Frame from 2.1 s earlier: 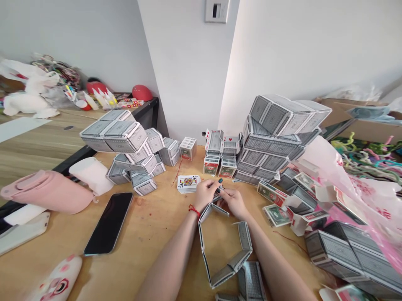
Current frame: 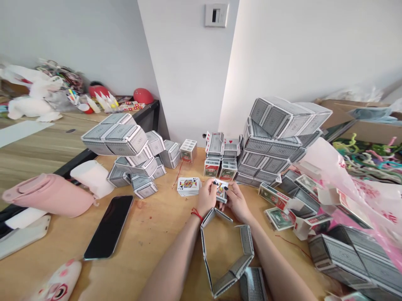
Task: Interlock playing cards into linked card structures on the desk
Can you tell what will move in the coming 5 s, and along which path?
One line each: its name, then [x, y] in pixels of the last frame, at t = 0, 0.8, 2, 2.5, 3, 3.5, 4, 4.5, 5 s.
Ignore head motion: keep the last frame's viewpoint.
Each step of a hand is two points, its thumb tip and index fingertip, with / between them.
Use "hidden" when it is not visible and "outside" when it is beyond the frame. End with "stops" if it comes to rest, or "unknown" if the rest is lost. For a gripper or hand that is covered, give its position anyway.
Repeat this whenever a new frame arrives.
left hand: [215, 185]/[219, 184] [216, 187]/[219, 189] [224, 188]/[221, 186] [222, 186]/[221, 190] [218, 183]/[219, 185] [217, 187]/[218, 182] stops
right hand: [226, 190]/[225, 188] [224, 193]/[224, 191] [223, 191]/[219, 194] [220, 193]/[216, 191] [220, 193]/[220, 188] [222, 196]/[221, 184] [229, 186]/[221, 188] [229, 183]/[221, 181] [231, 184]/[223, 178]

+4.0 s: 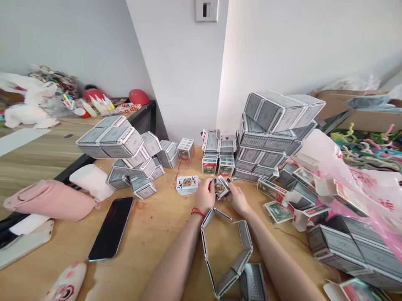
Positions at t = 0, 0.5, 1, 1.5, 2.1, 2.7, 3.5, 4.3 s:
left hand: [213, 183]/[216, 181] [215, 183]/[215, 177] [215, 185]/[216, 179] [212, 186]/[213, 182] [211, 183]/[206, 184] [223, 191]/[218, 178] [220, 189]/[217, 176] [219, 188]/[218, 177]
right hand: [227, 182]/[220, 184] [227, 180]/[219, 178] [229, 180]/[221, 174] [224, 186]/[216, 183] [231, 182]/[224, 179] [230, 186]/[228, 179] [225, 194]/[224, 181] [224, 195]/[221, 188]

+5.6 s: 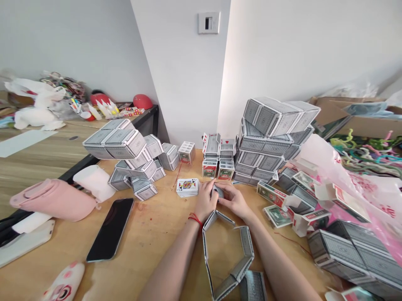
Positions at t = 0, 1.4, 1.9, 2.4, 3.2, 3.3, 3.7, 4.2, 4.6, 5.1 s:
small folded playing card unit: [218, 191] [215, 195] [221, 190] [222, 188] [223, 190] [222, 189] [224, 189] [226, 189] [226, 188] [223, 186]
left hand: [214, 191]/[217, 180] [208, 183]/[213, 175] [222, 200]/[220, 176] [226, 196]/[219, 176] [224, 194]/[222, 179] [224, 194]/[221, 178] [224, 198]/[221, 179] [225, 197]/[225, 182] [223, 195]/[225, 182] [222, 194]/[226, 180]
right hand: [217, 200]/[215, 185] [212, 205]/[213, 181] [225, 190]/[220, 183] [230, 186]/[227, 198] [229, 186]/[224, 195] [229, 186]/[224, 194] [230, 184]/[224, 190] [229, 184]/[226, 192] [230, 186]/[226, 190] [228, 184]/[222, 186]

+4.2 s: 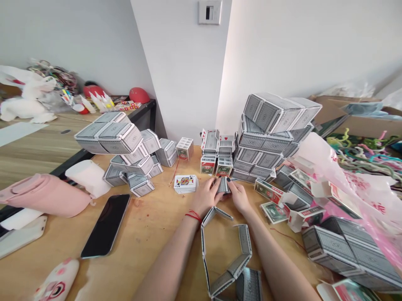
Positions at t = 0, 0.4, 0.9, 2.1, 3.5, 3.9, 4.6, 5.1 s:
left hand: [223, 194]/[223, 179] [221, 191]/[223, 178] [219, 191]/[224, 177] [218, 190]/[222, 176] [214, 192]/[220, 183] stops

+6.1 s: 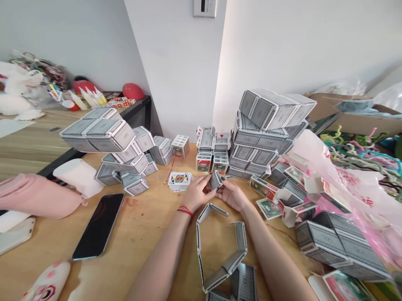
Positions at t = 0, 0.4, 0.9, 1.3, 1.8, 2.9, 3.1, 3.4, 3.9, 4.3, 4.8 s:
left hand: [215, 190]/[214, 175] [215, 189]/[222, 179] [215, 189]/[218, 176] [212, 185]/[212, 173] [212, 184]/[214, 176] [213, 187]/[214, 176] [213, 186]/[216, 178] [214, 185]/[217, 179] [214, 184]/[217, 183] [213, 184]/[215, 189] [214, 185]/[215, 190]
right hand: [222, 181]/[214, 182] [221, 182]/[216, 173] [221, 179]/[215, 177] [213, 190]/[218, 170] [211, 196]/[214, 176] stops

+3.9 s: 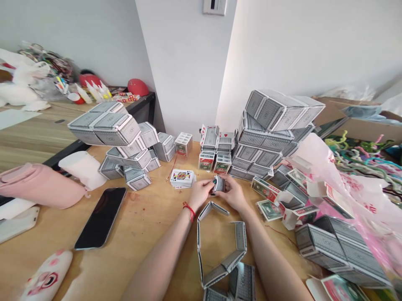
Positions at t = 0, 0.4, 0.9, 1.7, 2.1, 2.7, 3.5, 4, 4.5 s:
left hand: [216, 183]/[218, 182] [215, 183]/[216, 188] [215, 184]/[216, 189] [215, 184]/[216, 189] [214, 182]/[213, 180] [213, 181]/[214, 182] [214, 176]/[211, 190] [221, 184]/[216, 191] [220, 181]/[215, 192]
right hand: [215, 193]/[218, 178] [214, 194]/[217, 180] [214, 193]/[217, 177] [214, 191]/[218, 177] [219, 186]/[218, 184] [219, 181]/[218, 189] [221, 180]/[220, 192] [229, 177]/[228, 191] [226, 179]/[226, 188]

